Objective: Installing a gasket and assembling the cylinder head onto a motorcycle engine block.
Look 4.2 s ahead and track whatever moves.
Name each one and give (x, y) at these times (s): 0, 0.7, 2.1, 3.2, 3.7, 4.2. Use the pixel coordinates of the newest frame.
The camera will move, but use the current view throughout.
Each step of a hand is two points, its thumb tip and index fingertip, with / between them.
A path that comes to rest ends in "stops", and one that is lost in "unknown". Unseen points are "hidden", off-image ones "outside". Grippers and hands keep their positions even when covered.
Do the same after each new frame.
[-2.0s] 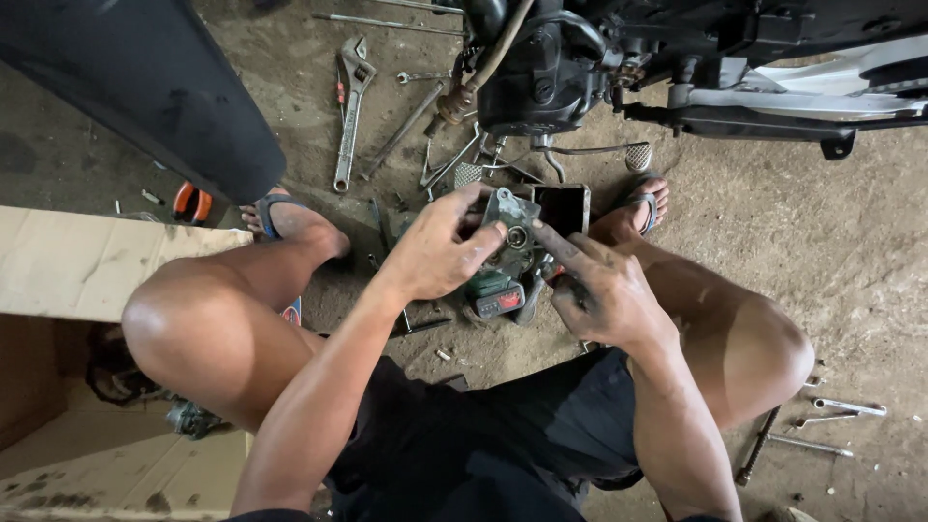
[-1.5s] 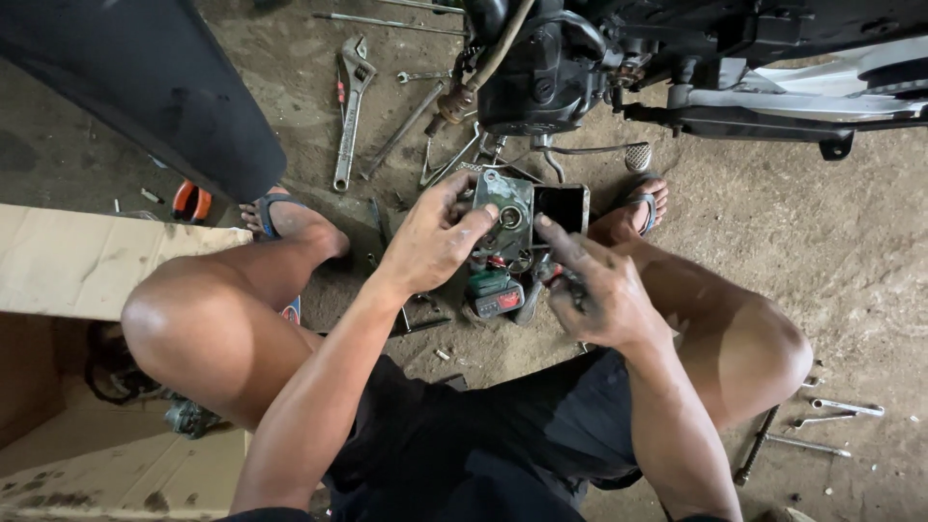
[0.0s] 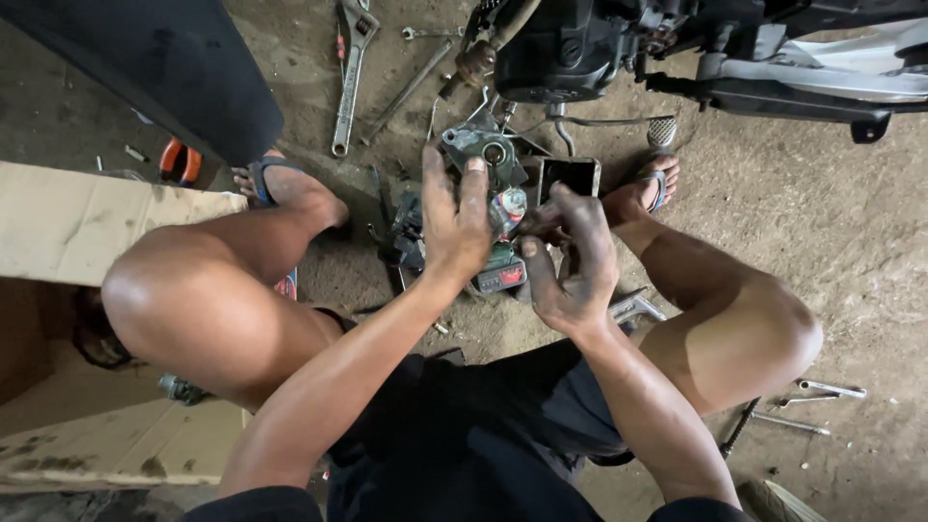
gray metal cylinder head cover with gasket: (486, 152) (520, 176) (534, 194) (537, 199) (536, 197) (524, 179)
small sealant tube with red label: (508, 209) (530, 237) (548, 250) (548, 260) (545, 253) (525, 237)
left hand: (477, 166)/(433, 153) (516, 184)/(516, 144) (530, 200)/(523, 158) (531, 215)/(531, 173) (528, 206)/(525, 168) (511, 187)/(516, 155)
right hand: (526, 235)/(559, 186) (556, 212)/(550, 177) (581, 206)/(545, 174) (556, 213)/(531, 186) (581, 205)/(543, 178) (569, 205)/(548, 164)

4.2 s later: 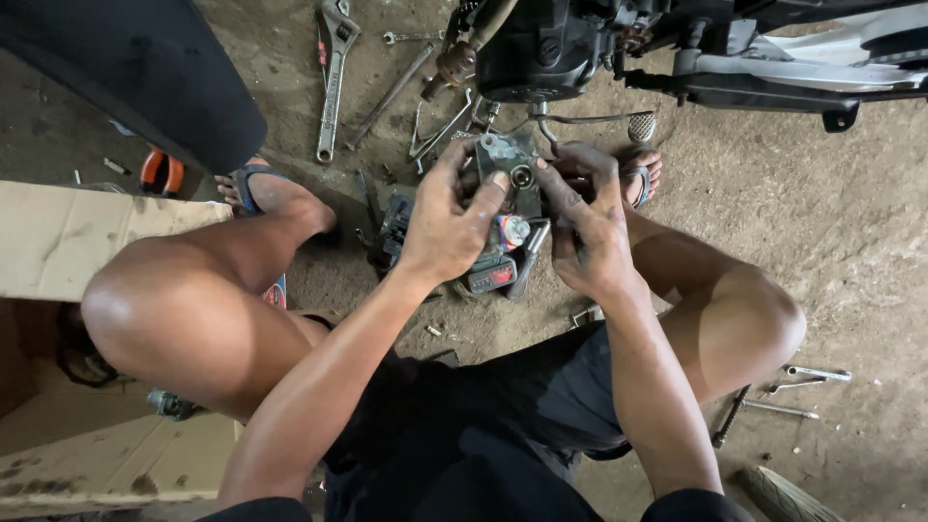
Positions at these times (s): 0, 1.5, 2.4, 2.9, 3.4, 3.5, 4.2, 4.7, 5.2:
gray metal cylinder head cover with gasket: (510, 174) (513, 161) (475, 167) (482, 164) (506, 160) (511, 158) (504, 168) (503, 175) (497, 182)
small sealant tube with red label: (513, 232) (512, 221) (477, 216) (483, 214) (508, 213) (513, 210) (507, 220) (508, 224) (505, 231)
cut-open plastic oil container: (568, 180) (568, 180) (548, 179) (564, 162) (579, 140) (579, 140) (557, 167) stops
left hand: (498, 183)/(501, 151) (502, 174)/(503, 138) (466, 176)/(459, 165) (472, 173)/(468, 160) (501, 163)/(492, 144) (505, 162)/(496, 145) (503, 173)/(491, 158) (501, 180)/(483, 170) (489, 191)/(480, 175)
right hand: (556, 198)/(533, 159) (616, 176)/(619, 137) (561, 200)/(557, 203) (563, 193)/(559, 198) (606, 168)/(615, 172) (591, 190)/(596, 195) (565, 203)/(564, 195) (565, 193)/(563, 202) (568, 192)/(562, 199)

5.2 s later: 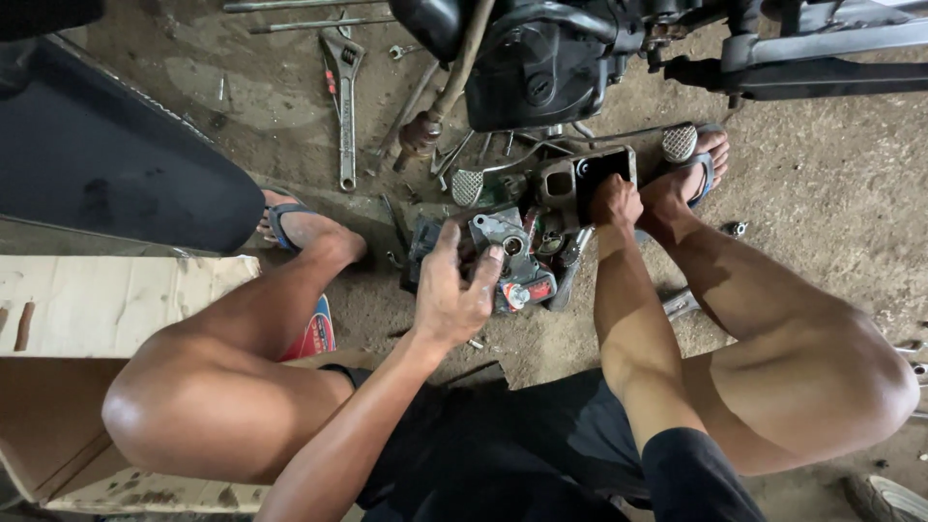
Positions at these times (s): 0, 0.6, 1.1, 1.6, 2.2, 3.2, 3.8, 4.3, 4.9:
gray metal cylinder head cover with gasket: (503, 241) (502, 244) (536, 259) (558, 275) (558, 278) (569, 295) (567, 300) (568, 298) (561, 293)
small sealant tube with red label: (515, 296) (512, 296) (545, 315) (562, 331) (560, 337) (569, 353) stops
cut-open plastic oil container: (592, 184) (592, 185) (583, 213) stops
left hand: (493, 256)/(486, 232) (488, 260)/(479, 247) (529, 271)/(521, 235) (548, 292)/(542, 244) (546, 295)/(545, 245) (561, 313)/(557, 260) (554, 316)/(552, 265) (557, 316)/(554, 265) (546, 307)/(558, 255)
right hand: (614, 188)/(607, 195) (620, 190)/(616, 192) (668, 170)/(670, 150) (664, 211)/(656, 196) (610, 233)/(598, 210) (590, 273)/(580, 262) (580, 282)/(570, 264) (572, 282)/(565, 268) (584, 294)/(573, 256)

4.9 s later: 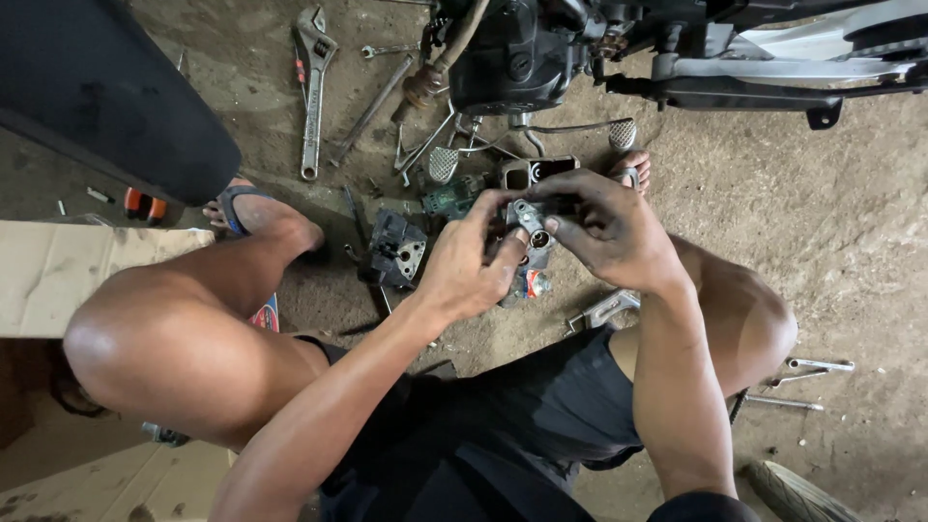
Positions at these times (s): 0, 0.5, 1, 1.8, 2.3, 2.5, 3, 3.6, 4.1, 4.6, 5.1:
gray metal cylinder head cover with gasket: (531, 231) (527, 222) (526, 222) (524, 224) (505, 200) (501, 195) (510, 208) (529, 245) (528, 248) (529, 247) (521, 236)
small sealant tube with red label: (534, 283) (531, 279) (528, 281) (522, 279) (514, 261) (514, 251) (557, 259) (595, 225) (589, 230) (587, 230) (575, 219)
left hand: (519, 241)/(527, 201) (522, 237)/(533, 200) (524, 238)/(532, 203) (511, 228)/(519, 202) (494, 209)/(492, 174) (488, 204)/(483, 170) (496, 215)/(500, 176) (522, 254)/(526, 219) (523, 259)/(528, 221) (524, 260)/(527, 222) (519, 242)/(535, 207)
right hand: (550, 230)/(541, 197) (539, 231)/(534, 189) (534, 228)/(541, 193) (569, 219)/(533, 210) (509, 292)/(536, 226) (510, 270)/(542, 221) (556, 256)/(557, 208) (544, 231)/(565, 170) (537, 231)/(550, 191) (536, 230)/(548, 197) (587, 227)/(600, 148)

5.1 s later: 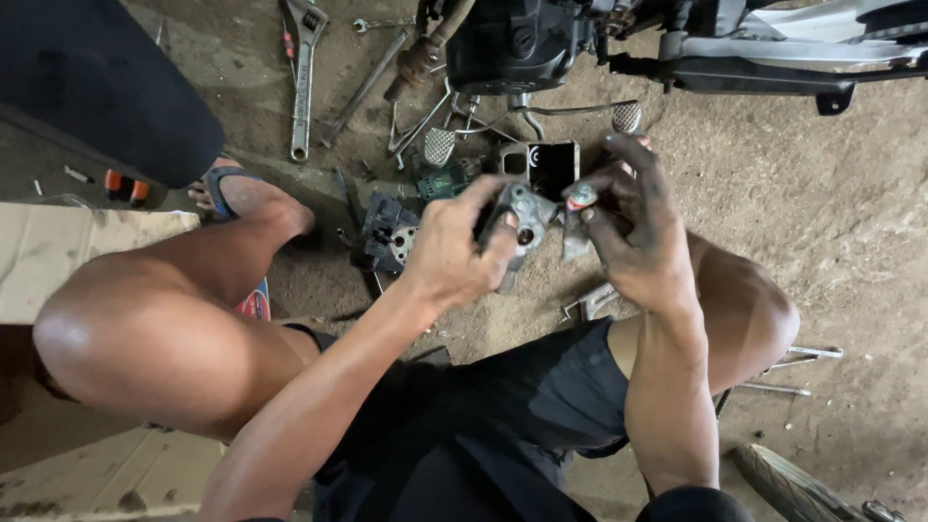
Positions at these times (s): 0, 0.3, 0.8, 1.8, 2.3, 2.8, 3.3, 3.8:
gray metal cylinder head cover with gasket: (522, 225) (506, 205) stops
small sealant tube with red label: (577, 207) (586, 202) (587, 203) (543, 225) hidden hidden hidden hidden
left hand: (520, 231)/(536, 194) (493, 207)/(511, 169) (472, 208)/(504, 155) (499, 208)/(515, 168) (495, 206)/(511, 170) (494, 204)/(507, 166) (496, 205)/(508, 170) (506, 212)/(510, 174)
right hand: (590, 215)/(606, 132) (598, 203)/(612, 156) (594, 209)/(604, 169) (553, 243)/(526, 175) (554, 227)/(525, 171) (563, 231)/(529, 185) (559, 232)/(525, 186) (552, 241)/(512, 188)

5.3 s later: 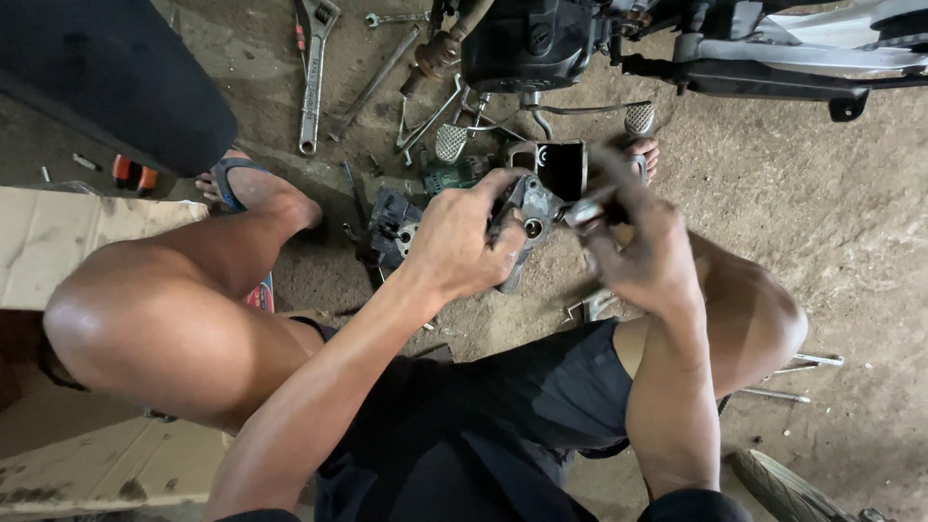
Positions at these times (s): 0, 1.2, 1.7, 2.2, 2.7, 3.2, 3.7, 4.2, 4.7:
gray metal cylinder head cover with gasket: (529, 213) (538, 232) (539, 231) (540, 232) (539, 232) (540, 224) (535, 196) (517, 177) (515, 172)
small sealant tube with red label: (584, 216) (606, 212) (604, 217) (606, 217) (606, 215) (631, 211) (595, 205) (572, 214) (561, 221)
left hand: (518, 223)/(530, 184) (531, 243)/(536, 211) (532, 243)/(539, 202) (530, 245)/(540, 204) (527, 246)/(540, 205) (528, 233)/(546, 193) (517, 202)/(537, 150) (497, 190)/(507, 132) (491, 187)/(500, 127)
right hand: (595, 231)/(591, 149) (552, 209)/(573, 147) (552, 211)/(567, 159) (551, 212)/(568, 160) (548, 213)/(571, 158) (618, 205)/(629, 126) (570, 209)/(610, 129) (558, 218)/(608, 154) (559, 234)/(577, 182)

